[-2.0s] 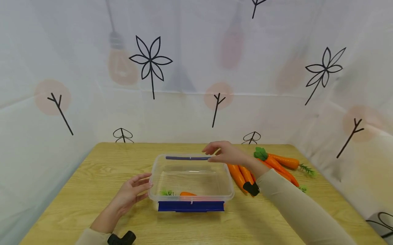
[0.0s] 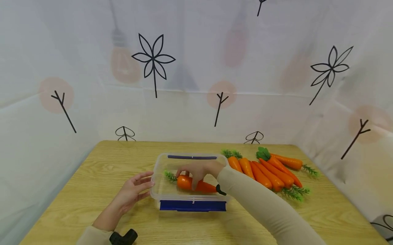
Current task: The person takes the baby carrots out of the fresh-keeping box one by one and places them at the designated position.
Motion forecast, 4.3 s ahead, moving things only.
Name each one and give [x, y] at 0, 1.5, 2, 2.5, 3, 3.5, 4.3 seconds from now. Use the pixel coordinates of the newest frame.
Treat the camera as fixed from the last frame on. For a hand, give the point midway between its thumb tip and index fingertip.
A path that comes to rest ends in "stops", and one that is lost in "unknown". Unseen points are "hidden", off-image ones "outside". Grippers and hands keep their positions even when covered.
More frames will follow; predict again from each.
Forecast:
plump orange toy carrot with green sprig: [193, 184] [206, 153] [224, 155] [241, 160] [261, 164] [278, 166] [300, 168]
right hand: [189, 185] [206, 147] [226, 148] [244, 154] [264, 158] [283, 162] [301, 162]

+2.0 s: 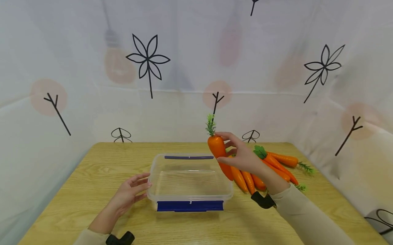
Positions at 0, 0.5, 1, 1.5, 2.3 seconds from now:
plump orange toy carrot with green sprig: [220, 154] [237, 159] [256, 162] [274, 165] [295, 166]
right hand: [221, 148] [239, 152] [260, 156] [278, 160] [296, 160]

